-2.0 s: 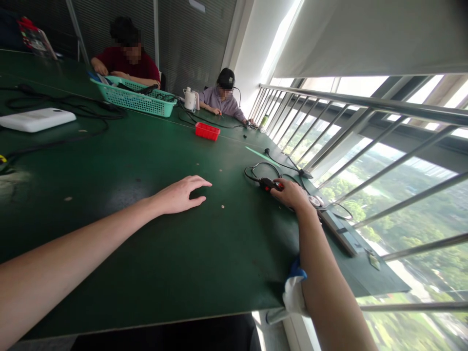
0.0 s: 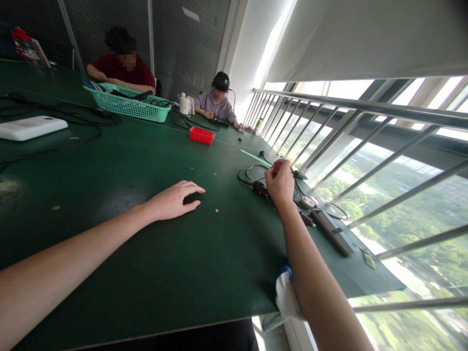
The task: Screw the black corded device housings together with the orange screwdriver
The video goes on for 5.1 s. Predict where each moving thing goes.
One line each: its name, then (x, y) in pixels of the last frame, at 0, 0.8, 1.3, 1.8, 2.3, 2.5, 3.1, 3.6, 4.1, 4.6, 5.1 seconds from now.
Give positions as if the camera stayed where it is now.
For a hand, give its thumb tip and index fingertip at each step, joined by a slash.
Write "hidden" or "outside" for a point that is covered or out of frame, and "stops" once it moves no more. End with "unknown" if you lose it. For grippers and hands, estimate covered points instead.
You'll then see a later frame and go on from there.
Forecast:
orange and black screwdriver: (278, 167) hidden hidden (274, 181) (221, 198) (228, 201) (278, 187) (283, 186) (288, 185) (272, 189) (257, 192)
black housing half shell: (260, 185) (263, 185) (258, 186) (265, 179) (209, 205) (210, 203) (245, 196) stops
black corded device: (266, 194) (266, 194) (266, 194) (266, 194) (266, 194) (266, 194) (273, 199) (274, 198) (285, 200) (265, 189) (303, 222)
left hand: (202, 203)/(206, 194) (201, 203)/(206, 195) (202, 204)/(206, 195) (202, 203)/(206, 194) (203, 217)/(205, 195) (203, 217)/(205, 188) (210, 210)/(209, 205) (209, 211)/(213, 202) (209, 208)/(208, 206) (203, 213)/(206, 202) (200, 195)/(205, 185)
right hand: (272, 170)/(275, 164) (263, 196)/(271, 187) (263, 190)/(264, 187) (261, 188)/(265, 179) (209, 209)/(211, 199) (219, 214)/(219, 199) (268, 193)/(274, 189) (270, 182)/(267, 189) (277, 182)/(280, 190) (261, 193)/(265, 192) (252, 198)/(250, 198)

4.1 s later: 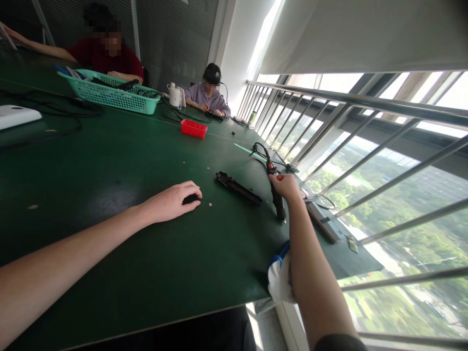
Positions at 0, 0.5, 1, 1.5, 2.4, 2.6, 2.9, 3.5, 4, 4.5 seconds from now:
orange and black screwdriver: (279, 178) (265, 182) (250, 187) (252, 186) (277, 179) (275, 183) hidden hidden hidden hidden
black housing half shell: (239, 188) (239, 188) (239, 188) (239, 188) (270, 175) (268, 179) (264, 181) (214, 180) (197, 185) (208, 187)
black corded device: (276, 193) (258, 183) (294, 214) (294, 214) (294, 214) (294, 214) (268, 190) (215, 182) (197, 187) (210, 190)
left hand: (201, 203)/(201, 202) (196, 208)/(199, 198) (192, 190)/(198, 180) (197, 210)/(198, 189) (195, 199)/(198, 193) (194, 198)/(198, 193) (194, 199)/(198, 193) (198, 190)/(204, 185) (192, 192)/(198, 178) (187, 194)/(198, 178)
right hand: (269, 176)/(272, 184) (253, 187)/(258, 186) (245, 192)/(243, 192) (247, 189)/(249, 191) (267, 186)/(276, 181) (270, 189)/(276, 186) (268, 189)/(271, 185) (226, 187)/(221, 177) (208, 194)/(203, 190) (197, 200)/(197, 201)

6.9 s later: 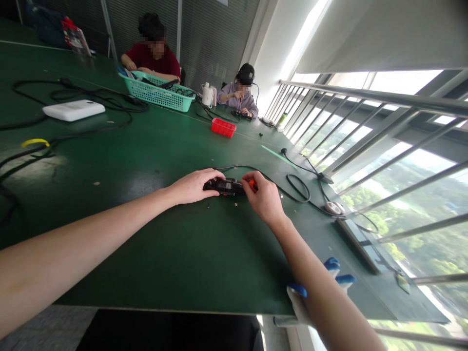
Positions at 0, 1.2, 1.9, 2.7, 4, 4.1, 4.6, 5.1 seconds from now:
orange and black screwdriver: (251, 183) hidden (238, 192) (254, 181) (268, 182) (271, 181) (267, 181) (266, 174)
left hand: (220, 193)/(226, 180) (219, 194)/(227, 182) (227, 183)/(227, 182) (218, 186)/(217, 185) (216, 189)/(216, 185) stops
right hand: (243, 182)/(243, 180) (214, 207)/(210, 206) (232, 189)/(227, 185) (246, 185)/(256, 176) (256, 179)/(264, 175) (260, 178)/(268, 175) (259, 178)/(263, 176) (254, 177)/(266, 165)

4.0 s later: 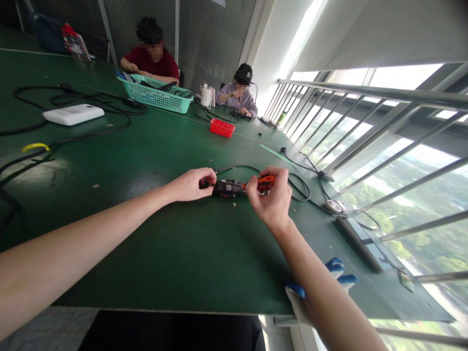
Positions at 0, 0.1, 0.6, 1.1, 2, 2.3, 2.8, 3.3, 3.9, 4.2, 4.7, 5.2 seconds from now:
orange and black screwdriver: (265, 181) (268, 180) (264, 181) (263, 173) (265, 175) (263, 174) (248, 182) (247, 182) (261, 178) (271, 176) (261, 175) (243, 185)
right hand: (252, 179)/(261, 174) (257, 177)/(265, 174) (256, 177)/(260, 175) (251, 177)/(263, 165) (254, 175)/(265, 168) (252, 178)/(265, 165) (235, 184)/(246, 174) (240, 184)/(248, 174) (253, 177)/(259, 170) (258, 174)/(268, 166) (252, 177)/(264, 166) (232, 186)/(240, 180)

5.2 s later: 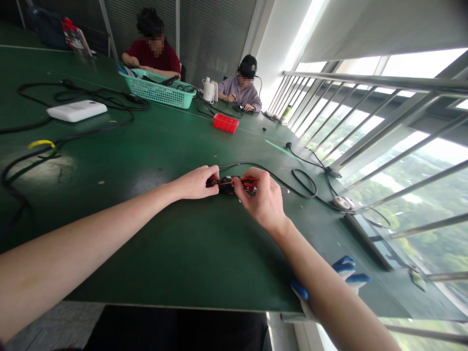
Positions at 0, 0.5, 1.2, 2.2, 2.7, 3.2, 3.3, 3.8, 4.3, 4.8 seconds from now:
orange and black screwdriver: (248, 182) (249, 180) (270, 175) (270, 170) (252, 178) (254, 179) (255, 178) (255, 173) (282, 169) (269, 181)
black corded device: (229, 185) (230, 186) (237, 185) (238, 185) (232, 186) (233, 186) (233, 186) (232, 185) (239, 185) (238, 185)
right hand: (237, 183)/(245, 176) (240, 184)/(248, 175) (263, 175)/(268, 171) (260, 171)/(272, 164) (241, 180)/(250, 174) (242, 180)/(251, 175) (243, 179)/(251, 174) (244, 174)/(253, 163) (270, 170)/(281, 162) (258, 181)/(267, 175)

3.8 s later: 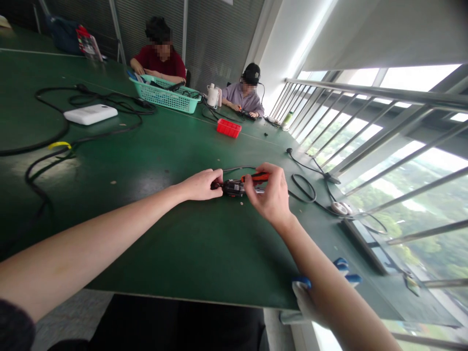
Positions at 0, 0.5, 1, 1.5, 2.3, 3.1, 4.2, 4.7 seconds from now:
orange and black screwdriver: (258, 177) (283, 174) (271, 185) (276, 179) (272, 180) (255, 187) (271, 185) (278, 180)
right hand: (248, 178)/(257, 168) (272, 175)/(282, 168) (260, 185)/(269, 180) (265, 179)/(276, 171) (261, 180)/(271, 174) (243, 189)/(251, 182) (261, 184)/(268, 179) (267, 179)/(277, 175)

